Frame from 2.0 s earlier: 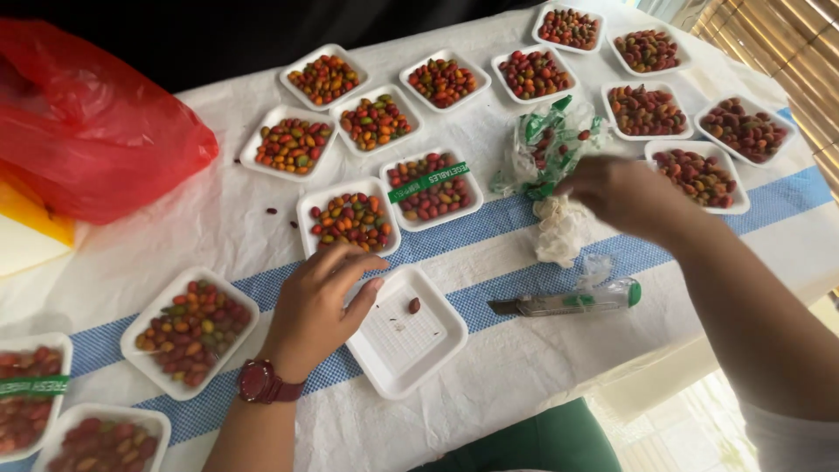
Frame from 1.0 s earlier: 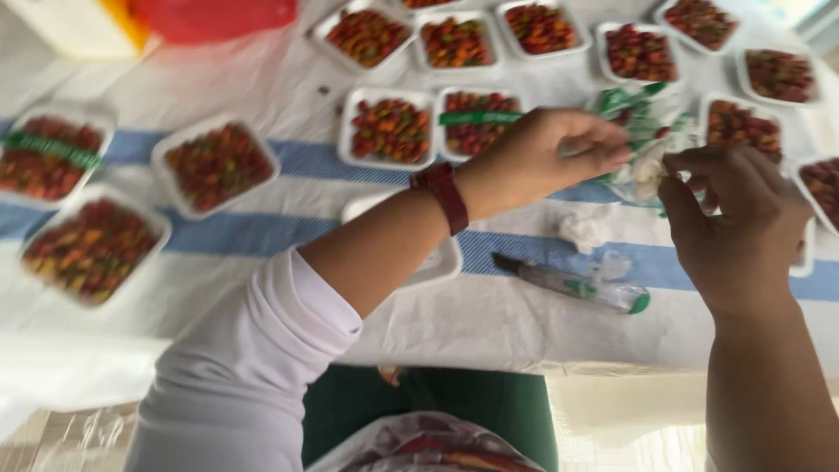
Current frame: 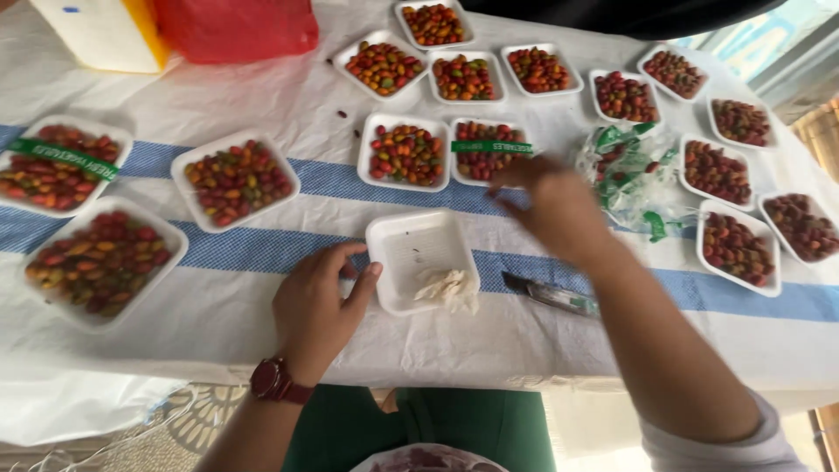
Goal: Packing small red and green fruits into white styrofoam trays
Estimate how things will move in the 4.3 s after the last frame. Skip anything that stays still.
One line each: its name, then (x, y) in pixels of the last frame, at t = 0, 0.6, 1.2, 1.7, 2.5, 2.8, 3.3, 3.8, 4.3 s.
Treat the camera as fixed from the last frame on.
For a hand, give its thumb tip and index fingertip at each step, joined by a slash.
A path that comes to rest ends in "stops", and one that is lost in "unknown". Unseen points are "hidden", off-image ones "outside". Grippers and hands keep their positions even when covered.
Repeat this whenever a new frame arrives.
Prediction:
empty white styrofoam tray: (421, 260) (416, 256) (414, 260) (415, 260) (419, 264) (419, 264) (511, 217) (465, 213) (400, 249)
crumpled stained tissue: (448, 288) (427, 294) hidden hidden (401, 295) hidden hidden hidden (597, 276)
left hand: (377, 269)/(362, 250) (373, 243)/(359, 220) (370, 244)/(364, 224) (370, 243)/(365, 222) (374, 246)/(369, 227) (373, 247)/(369, 226) (466, 212)/(488, 174) (425, 188)/(439, 150) (345, 158)/(342, 149)
right hand: (498, 206)/(493, 190) (449, 296)/(430, 287) (406, 269)/(401, 270) (398, 257)/(393, 260) (424, 288)/(423, 292) (400, 279)/(399, 284) (496, 256)/(497, 259) (543, 271)/(544, 268) (502, 258)/(493, 247)

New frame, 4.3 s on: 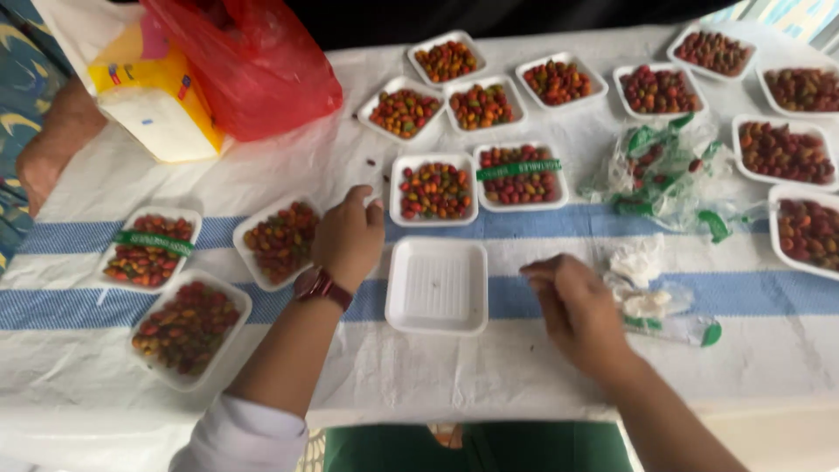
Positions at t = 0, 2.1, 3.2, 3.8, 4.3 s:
unlabeled tray of mixed fruits: (281, 241) hidden (294, 246) (443, 346) (462, 337)
clear plastic wrap: (281, 241) hidden (299, 246) (449, 345) (464, 336)
left hand: (378, 205)/(375, 196) (452, 71)/(432, 63) (314, 295)/(284, 205) (465, 425)/(441, 307) (476, 411)/(432, 293)
right hand: (539, 284)/(529, 274) (544, 312)/(544, 319) (546, 341)/(535, 313) (617, 339)/(605, 317) (536, 392)/(523, 332)

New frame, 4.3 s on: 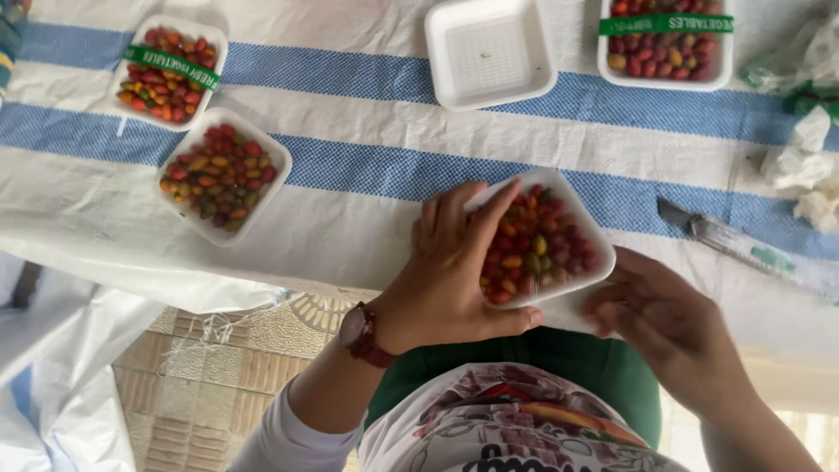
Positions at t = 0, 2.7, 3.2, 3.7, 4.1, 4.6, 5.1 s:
unlabeled tray of mixed fruits: (537, 243) hidden (530, 236) (537, 191) (542, 187) (579, 160) (550, 184)
clear plastic wrap: (540, 243) hidden (535, 235) (542, 192) (547, 188) (595, 161) (579, 186)
left hand: (538, 327)/(515, 185) (559, 267)/(561, 266) (516, 338)/(516, 161) (500, 273)/(543, 125) (527, 277)/(550, 123) (609, 125)/(617, 86) (601, 178)/(600, 100)

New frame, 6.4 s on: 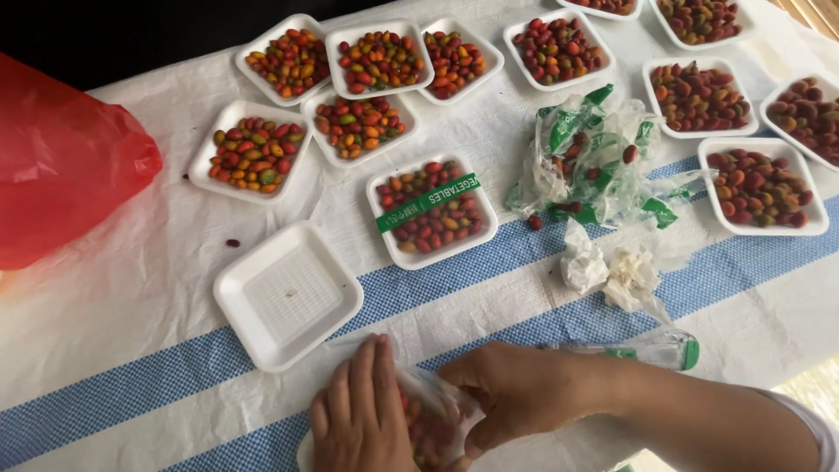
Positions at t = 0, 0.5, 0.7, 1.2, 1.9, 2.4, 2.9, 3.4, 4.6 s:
unlabeled tray of mixed fruits: (413, 420) (398, 416) (400, 416) (399, 419) (406, 430) (390, 454) (417, 442) (437, 444) (417, 449)
clear plastic wrap: (433, 400) (423, 398) (425, 399) (428, 392) (426, 368) (427, 373) (440, 377) (446, 379) (441, 388)
left hand: (421, 406)/(381, 337) (459, 436)/(366, 332) (457, 443)/(368, 331) (465, 450)/(378, 333) (392, 365)/(397, 342) (390, 373)/(387, 385) (402, 370)/(390, 370) (414, 373)/(392, 372) (417, 377)/(409, 377)
right hand: (466, 458)/(452, 424) (476, 450)/(473, 412) (459, 436)/(466, 414) (452, 409)/(483, 405) (456, 346)/(454, 353) (469, 352)/(463, 346) (467, 329)/(462, 331) (468, 358)/(459, 350) (448, 363)/(439, 359)

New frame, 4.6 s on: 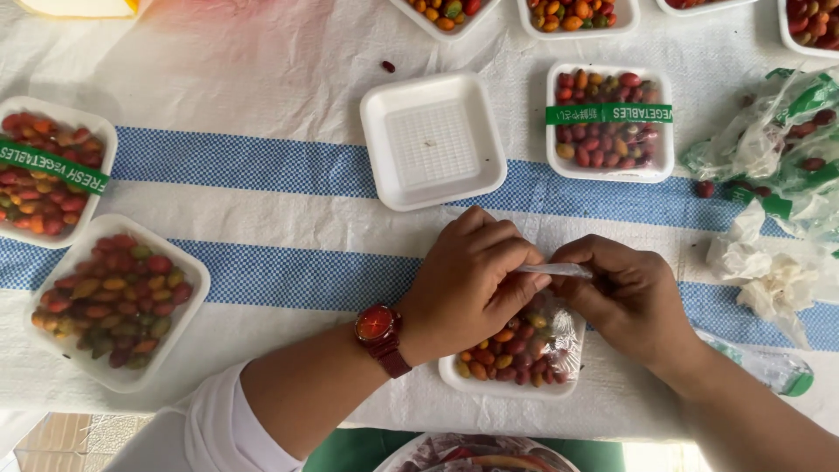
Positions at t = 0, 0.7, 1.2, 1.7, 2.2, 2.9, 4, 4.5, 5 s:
unlabeled tray of mixed fruits: (515, 338) (516, 332) (507, 319) (501, 283) (492, 272) (535, 294) (561, 274) (560, 254) (521, 297)
clear plastic wrap: (551, 299) (547, 297) (543, 294) (531, 297) (504, 294) (505, 312) (485, 280) (369, 272) (498, 335)
left hand: (549, 276)/(531, 274) (552, 282)/(510, 285) (518, 247)/(473, 271) (471, 210)/(437, 245) (452, 232)/(449, 216) (469, 254)/(503, 235) (449, 252)/(439, 250) (415, 309)/(364, 286) (569, 352)/(562, 340)
right hand: (556, 282)/(547, 274) (574, 268)/(559, 276) (577, 272)/(571, 282) (586, 273)/(581, 286) (587, 296)/(581, 296) (592, 231)/(568, 204) (613, 240)/(595, 220) (627, 242)/(616, 219) (555, 356)/(535, 302)

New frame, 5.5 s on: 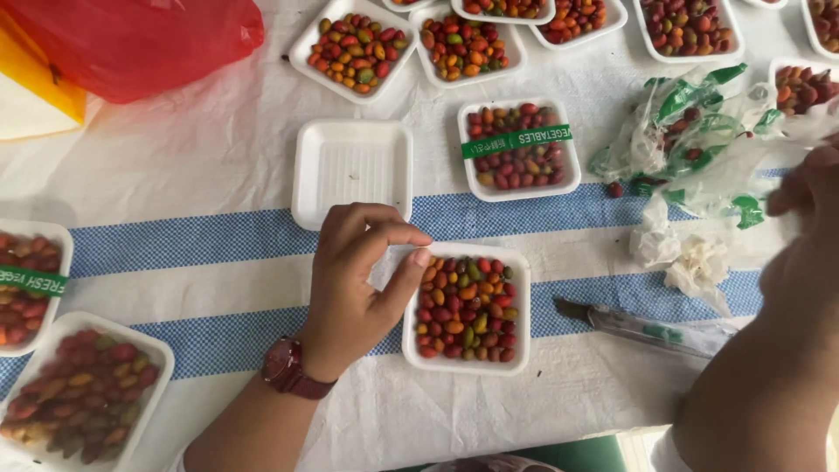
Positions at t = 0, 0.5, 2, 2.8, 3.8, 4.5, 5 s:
unlabeled tray of mixed fruits: (467, 308) (467, 308) (467, 308) (467, 308) (468, 303) (478, 322) (475, 326)
wrapped fruit tray with green label: (518, 148) (518, 148) (464, 206) (490, 183) (516, 138) stops
left hand: (420, 248)/(425, 245) (398, 237)/(409, 223) (378, 221)/(413, 189) (388, 226)/(380, 173) (422, 264)/(442, 243) (426, 270)/(458, 250) (424, 268)/(459, 253)
right hand: (814, 154)/(811, 166) (585, 189)/(591, 154) (532, 255)/(532, 243) (560, 219)/(555, 211) (519, 262)/(498, 259) (514, 273)/(495, 264) (485, 289)/(480, 275)

